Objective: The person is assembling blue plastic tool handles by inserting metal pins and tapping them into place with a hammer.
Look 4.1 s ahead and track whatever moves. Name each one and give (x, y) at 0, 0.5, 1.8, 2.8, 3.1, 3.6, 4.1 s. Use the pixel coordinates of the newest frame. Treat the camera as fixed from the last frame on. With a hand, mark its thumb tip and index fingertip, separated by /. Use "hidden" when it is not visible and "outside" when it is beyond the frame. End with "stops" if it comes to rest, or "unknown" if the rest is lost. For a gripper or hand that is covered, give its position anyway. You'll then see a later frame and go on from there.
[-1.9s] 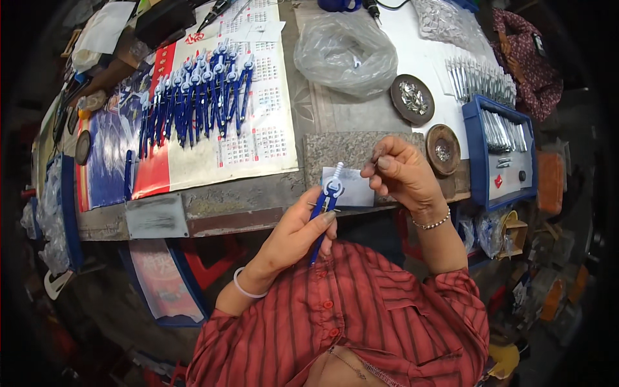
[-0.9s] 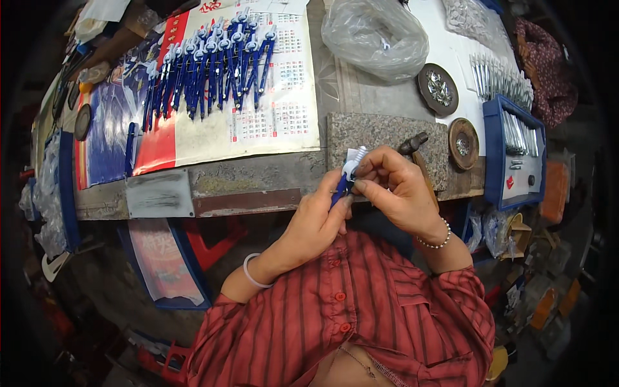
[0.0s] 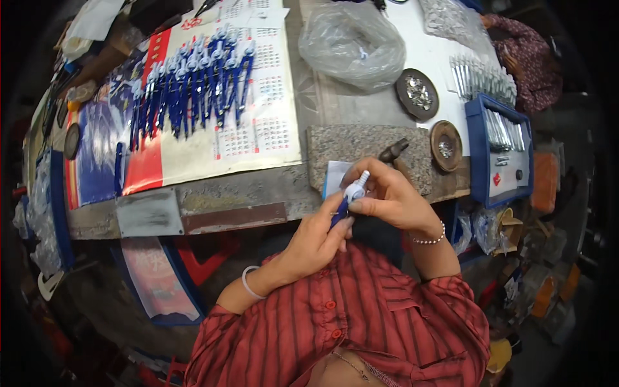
blue drawing compass with white head: (341, 210) (331, 197) (330, 193) (314, 194) (319, 198) (314, 195) (314, 191)
left hand: (349, 222)/(351, 192) (339, 204)/(345, 182) (336, 202)/(341, 181) (323, 201)/(323, 167) (325, 202)/(326, 171) (319, 194)/(326, 171) (319, 187)/(329, 170)
right hand: (354, 207)/(348, 183) (425, 92)/(429, 87) (429, 89)/(430, 89) (351, 196)/(358, 197) (347, 204)/(352, 202) (361, 181)/(366, 178) (349, 180)/(349, 172)

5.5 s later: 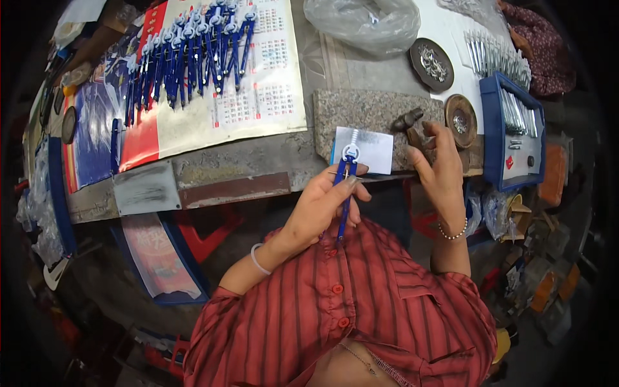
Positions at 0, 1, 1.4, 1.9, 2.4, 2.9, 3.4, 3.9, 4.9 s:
hammer with wooden handle: (415, 139) (387, 184) (390, 185) (399, 191) (376, 185) (382, 179) (410, 172) (416, 153) (416, 153)
left hand: (351, 179)/(364, 171) (358, 183)/(366, 185) (359, 184)/(366, 186) (360, 184)/(368, 184) (361, 184)/(365, 191) (358, 181)/(365, 188) (357, 182)/(368, 181) (362, 187)/(374, 185) (348, 157)/(345, 174)
right hand: (416, 151)/(426, 127) (393, 207)/(394, 173) (396, 206)/(394, 174) (399, 202)/(398, 167) (385, 200)/(382, 166) (386, 196)/(383, 162) (405, 185)/(408, 152) (403, 165)/(405, 138) (351, 210)/(344, 214)

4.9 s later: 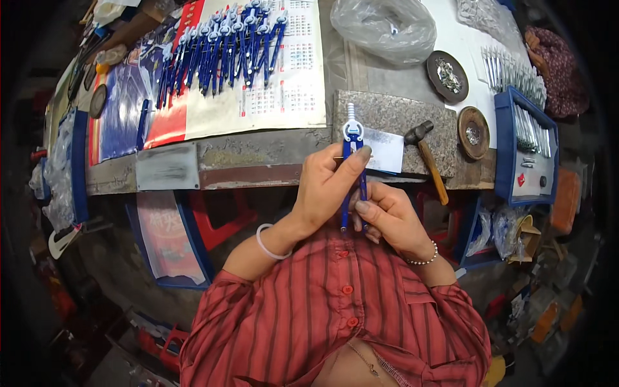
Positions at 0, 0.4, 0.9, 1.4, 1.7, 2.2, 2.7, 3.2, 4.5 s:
blue drawing compass with white head: (354, 163) (351, 163) (352, 158) (338, 153) (328, 147) (308, 133) (196, 60) hidden hidden
blue compass legs without head: (143, 125) (143, 125) (143, 125) (143, 125) (143, 125) (143, 125) (143, 125) (143, 125) (292, 166)
left hand: (360, 152)/(356, 169) (360, 159)/(354, 166) (356, 137)/(353, 168) (346, 156)/(346, 147) (322, 178)/(326, 168) (305, 164)/(311, 154) (199, 78)/(204, 71) (193, 67)/(190, 67) (292, 171)/(293, 155)
right hand: (359, 202)/(353, 207) (357, 201)/(348, 205) (354, 197)/(349, 200) (340, 191)/(336, 192) (327, 187)/(321, 183) (309, 173)/(307, 174) (318, 178)/(315, 172) (315, 194)/(314, 186) (293, 188)/(299, 180)

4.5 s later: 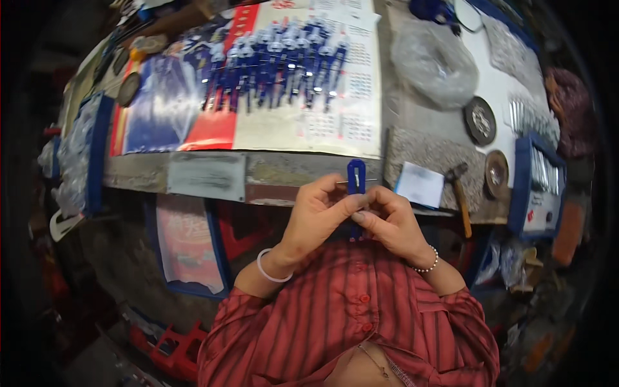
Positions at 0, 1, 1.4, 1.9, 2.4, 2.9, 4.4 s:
blue compass legs without head: (356, 196) (406, 214) (404, 220) (408, 225) (406, 231) (407, 230) (414, 226)
left hand: (360, 202)/(362, 187) (416, 212)/(418, 201) (408, 219)/(410, 215) (415, 225)/(418, 219) (414, 228)/(415, 224) (416, 225)/(414, 227) (418, 221)/(415, 226)
right hand: (355, 217)/(359, 210) (404, 229)/(403, 228) (401, 235)/(399, 230) (403, 240)/(403, 235) (403, 242)/(402, 240) (404, 241)/(402, 241) (485, 199)/(489, 195)

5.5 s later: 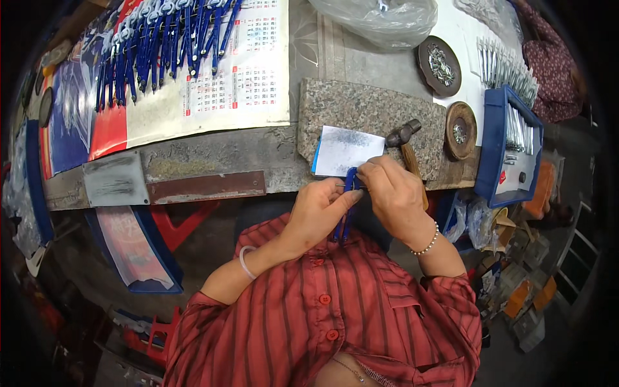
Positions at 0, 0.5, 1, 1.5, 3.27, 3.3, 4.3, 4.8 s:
right hand: (366, 179)/(367, 171) (363, 179)/(364, 171) (361, 176)/(365, 170) (361, 177)/(366, 171) (362, 178)/(364, 169) (363, 178)/(365, 169) (353, 217)/(357, 217) (351, 222)/(358, 219)

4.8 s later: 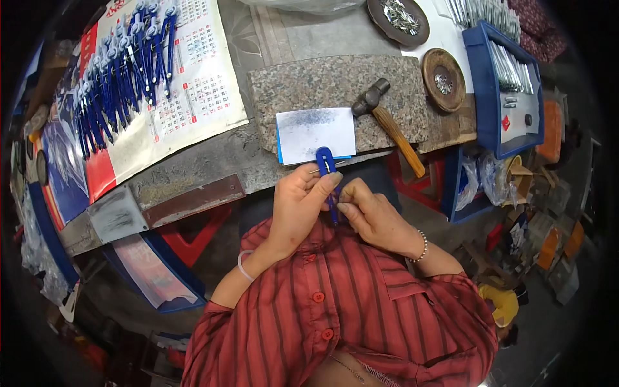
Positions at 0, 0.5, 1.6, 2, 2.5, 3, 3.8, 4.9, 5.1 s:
left hand: (336, 175)/(336, 176) (332, 178)/(333, 177) (330, 176)/(331, 171) (329, 173)/(331, 171) (330, 172)/(330, 174) (327, 182)/(328, 183) (328, 186)/(326, 181) (334, 182)/(332, 191) (336, 182)/(334, 190)
right hand: (342, 205)/(349, 200) (335, 205)/(341, 199) (331, 215)/(336, 204) (331, 214)/(335, 203) (331, 213)/(336, 203) (327, 213)/(329, 203) (326, 216)/(329, 206) (343, 164)/(346, 158) (339, 155)/(339, 148)

